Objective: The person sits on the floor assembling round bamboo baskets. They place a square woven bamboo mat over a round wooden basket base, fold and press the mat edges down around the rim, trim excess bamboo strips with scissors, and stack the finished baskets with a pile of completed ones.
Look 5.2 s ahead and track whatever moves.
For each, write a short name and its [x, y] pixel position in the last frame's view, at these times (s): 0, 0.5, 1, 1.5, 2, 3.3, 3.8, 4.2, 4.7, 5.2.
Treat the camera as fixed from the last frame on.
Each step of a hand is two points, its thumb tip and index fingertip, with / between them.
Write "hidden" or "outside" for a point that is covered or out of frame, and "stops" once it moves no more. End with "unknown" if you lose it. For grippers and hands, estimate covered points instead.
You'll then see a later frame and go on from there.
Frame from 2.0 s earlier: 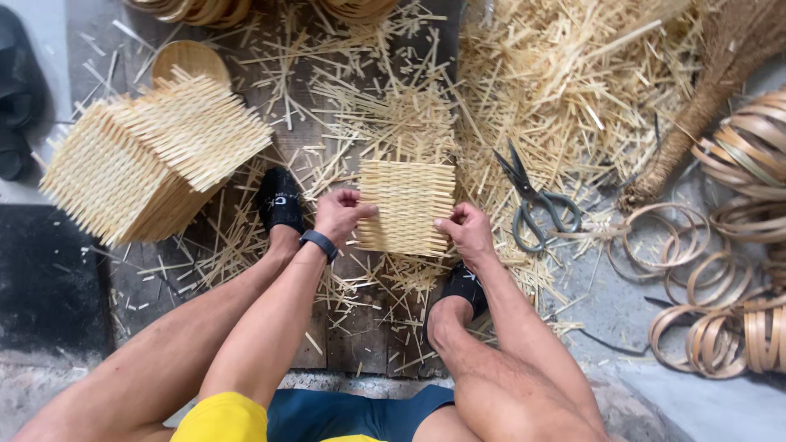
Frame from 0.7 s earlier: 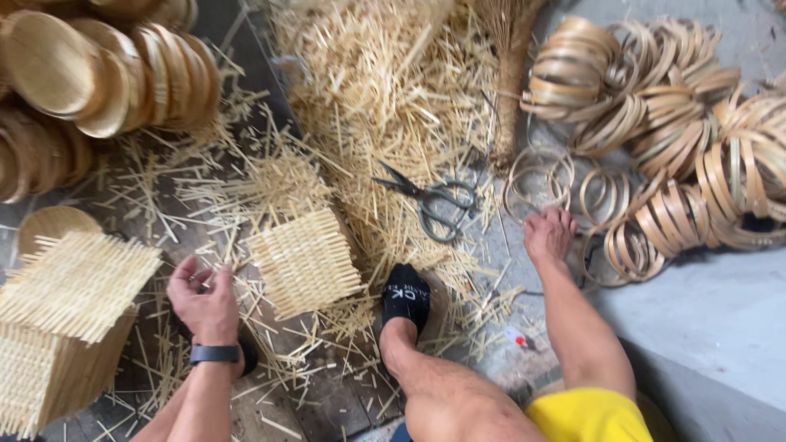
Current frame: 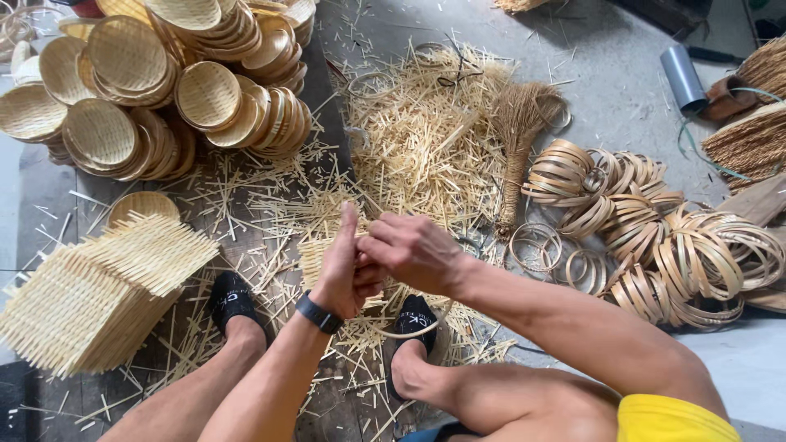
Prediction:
square woven bamboo mat: [317, 260] [317, 260] [317, 260] [317, 260] [317, 260] [335, 266] [341, 258] [340, 260] [338, 262] [350, 283]
thin bamboo ring: [399, 301] [324, 233] [325, 270] [334, 269] [341, 277] [338, 273] [346, 271] stops
large metal scissors: [468, 243] [468, 243] [468, 243] [468, 243] [468, 243] [468, 243] [468, 243] [468, 243] [468, 243] [439, 249]
left hand: [341, 207]/[350, 260] [264, 208]/[291, 215] [307, 228]/[309, 241] [304, 251]/[304, 251] [312, 275]/[307, 270] [316, 263]/[311, 260] [341, 236]/[339, 236] [343, 236]/[338, 237] [343, 239]/[336, 238] [348, 310]/[352, 306]
right hand: [365, 251]/[366, 241] [349, 196]/[341, 206] [342, 221]/[361, 242] [361, 255]/[363, 253] [368, 264]/[370, 260] [360, 254]/[367, 257] [340, 289]/[339, 299] [359, 247]/[365, 250] [362, 244]/[367, 249] [443, 255]/[447, 254]

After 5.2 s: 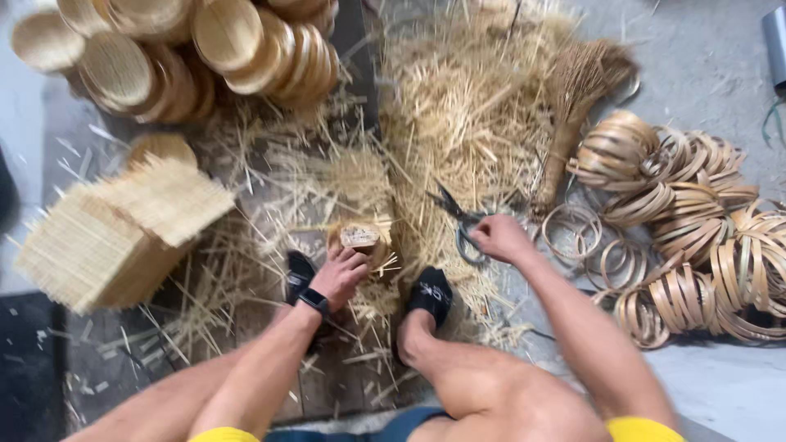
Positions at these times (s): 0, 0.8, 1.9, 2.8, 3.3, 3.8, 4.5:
square woven bamboo mat: [364, 255] [367, 231] [355, 228] [361, 234] stops
large metal scissors: [464, 223] [467, 237] [419, 236] [415, 233] [410, 235] stops
left hand: [360, 280]/[365, 277] [380, 253]/[380, 224] [366, 251]/[353, 217] [378, 256]/[371, 227] [371, 256]/[379, 239] [373, 251]/[363, 223] [360, 256]/[371, 226]
right hand: [468, 233]/[473, 232] [469, 257]/[478, 244] [435, 240]/[445, 234] [425, 244]/[440, 231] stops

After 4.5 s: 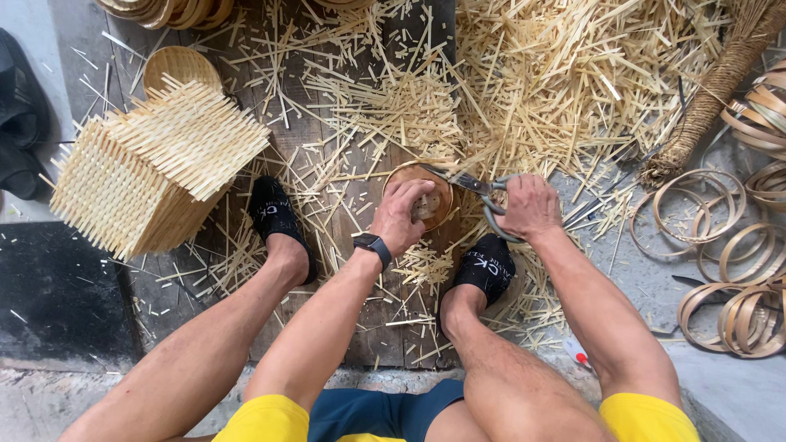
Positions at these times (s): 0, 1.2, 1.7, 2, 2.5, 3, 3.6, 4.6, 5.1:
square woven bamboo mat: [418, 196] [426, 205] [432, 223] [438, 230] [434, 225] [430, 216] [437, 201] hidden hidden
thin bamboo ring: [418, 196] [426, 205] [432, 223] [438, 229] [434, 224] [430, 216] [437, 200] hidden hidden
large metal scissors: [476, 189] [524, 163] [550, 172] stops
round wooden mold with knob: [421, 199] [426, 209] [434, 227] [438, 233] [435, 223] [435, 217] [442, 218] [453, 208] [414, 191]
left hand: [415, 222]/[431, 187] [426, 233]/[440, 202] [421, 200]/[416, 184] [428, 204]/[422, 193] [406, 223]/[409, 223] [409, 222]/[411, 215] [428, 180]/[432, 180] [395, 118]/[402, 143] [298, 141]/[307, 109]
right hand: [492, 203]/[514, 192] [532, 189]/[559, 189] [451, 205]/[453, 197] [454, 207]/[458, 201] [465, 228]/[463, 230] [466, 223]/[459, 228] [433, 226]/[439, 218] [460, 220]/[454, 209] [441, 197]/[435, 195]

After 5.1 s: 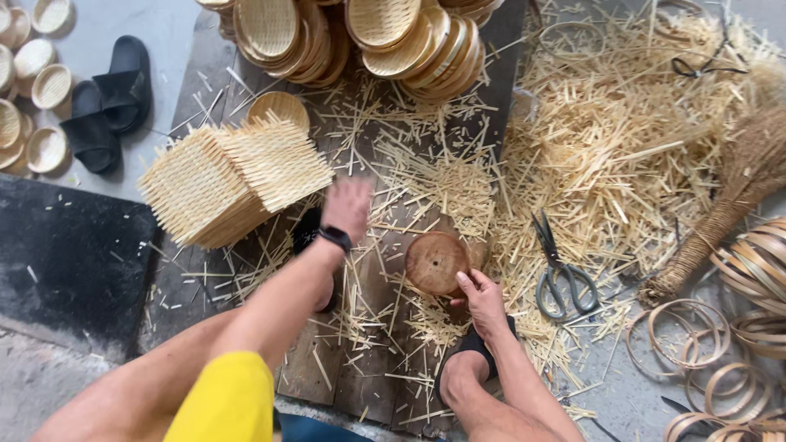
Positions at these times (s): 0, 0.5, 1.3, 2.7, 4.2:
square woven bamboo mat: [275, 163] [323, 158] [436, 269] [432, 281] [432, 281]
thin bamboo ring: hidden hidden hidden [686, 369] [541, 412]
left hand: [354, 196]/[370, 174] [343, 173]/[348, 170] [407, 264]/[399, 253] [392, 245]/[381, 225] [518, 336]/[538, 326]
right hand: [462, 274]/[455, 271] [476, 279]/[469, 278] [465, 278]/[470, 277] [651, 363]/[652, 365] [574, 377]/[584, 370]

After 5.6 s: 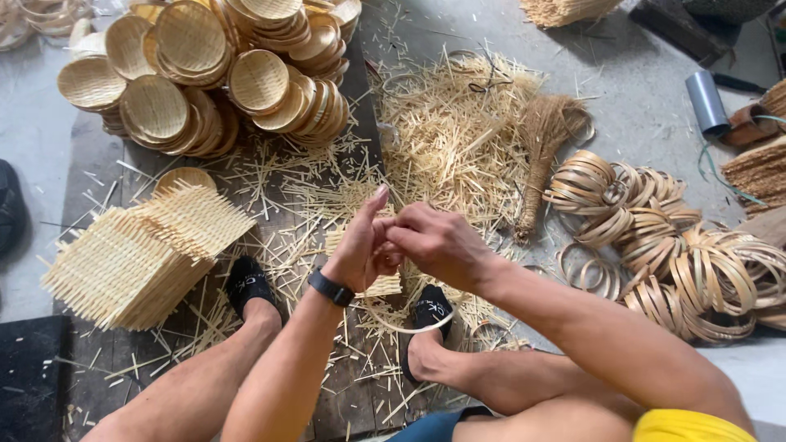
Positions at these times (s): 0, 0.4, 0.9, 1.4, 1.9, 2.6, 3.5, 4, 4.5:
square woven bamboo mat: [375, 277] [375, 277] [375, 277] [375, 277] [375, 277] [375, 277] [364, 260] [373, 256] [370, 252]
thin bamboo ring: [409, 285] [405, 276] [377, 244] [365, 251] [366, 265] [364, 268] [366, 268] [373, 269] [371, 264]
left hand: [374, 197]/[390, 231] [356, 204]/[367, 241] [345, 205]/[345, 219] [330, 222]/[330, 225] [335, 260]/[335, 255] [339, 262]/[335, 259] [338, 259]/[334, 256] [370, 237]/[370, 236] [373, 231]/[370, 235]
right hand: [396, 242]/[402, 237] [367, 232]/[380, 231] [402, 196]/[412, 218] [398, 233]/[398, 231] [392, 258]/[395, 253] [391, 261]/[393, 256] [391, 261]/[394, 256] [369, 293]/[370, 305] [384, 247]/[388, 251]

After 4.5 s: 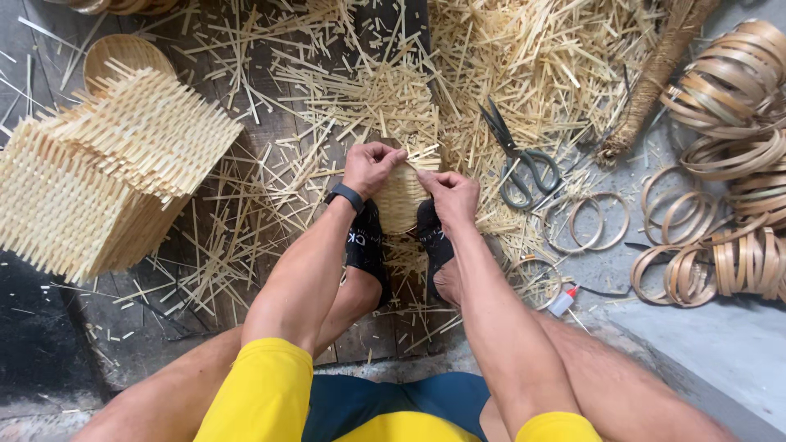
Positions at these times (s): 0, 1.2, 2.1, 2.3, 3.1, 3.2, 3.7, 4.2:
square woven bamboo mat: [402, 190] [407, 188] [410, 189] [414, 189] [421, 189] [418, 187] [410, 189] [408, 189]
thin bamboo ring: [400, 194] [399, 188] [406, 188] [410, 188] [416, 188] [414, 186] [406, 188] [404, 189]
large metal scissors: [519, 161] [513, 154] [467, 181] [454, 178] stops
round wooden mold with knob: hidden [403, 189] [408, 191] [412, 192] [421, 187] [419, 187] [408, 190] [407, 190]
left hand: [406, 149]/[401, 151] [427, 199]/[404, 174] [424, 210]/[406, 179] [423, 214]/[416, 179] [420, 206]/[412, 174] [410, 207]/[411, 175] [404, 216]/[415, 173] [410, 220]/[428, 189]
right hand: [420, 172]/[425, 175] [521, 191]/[534, 167] [490, 187]/[499, 181] [480, 183]/[492, 177] [477, 188]/[493, 170] [485, 178]/[494, 178] [486, 185]/[495, 177] [479, 182]/[497, 178]

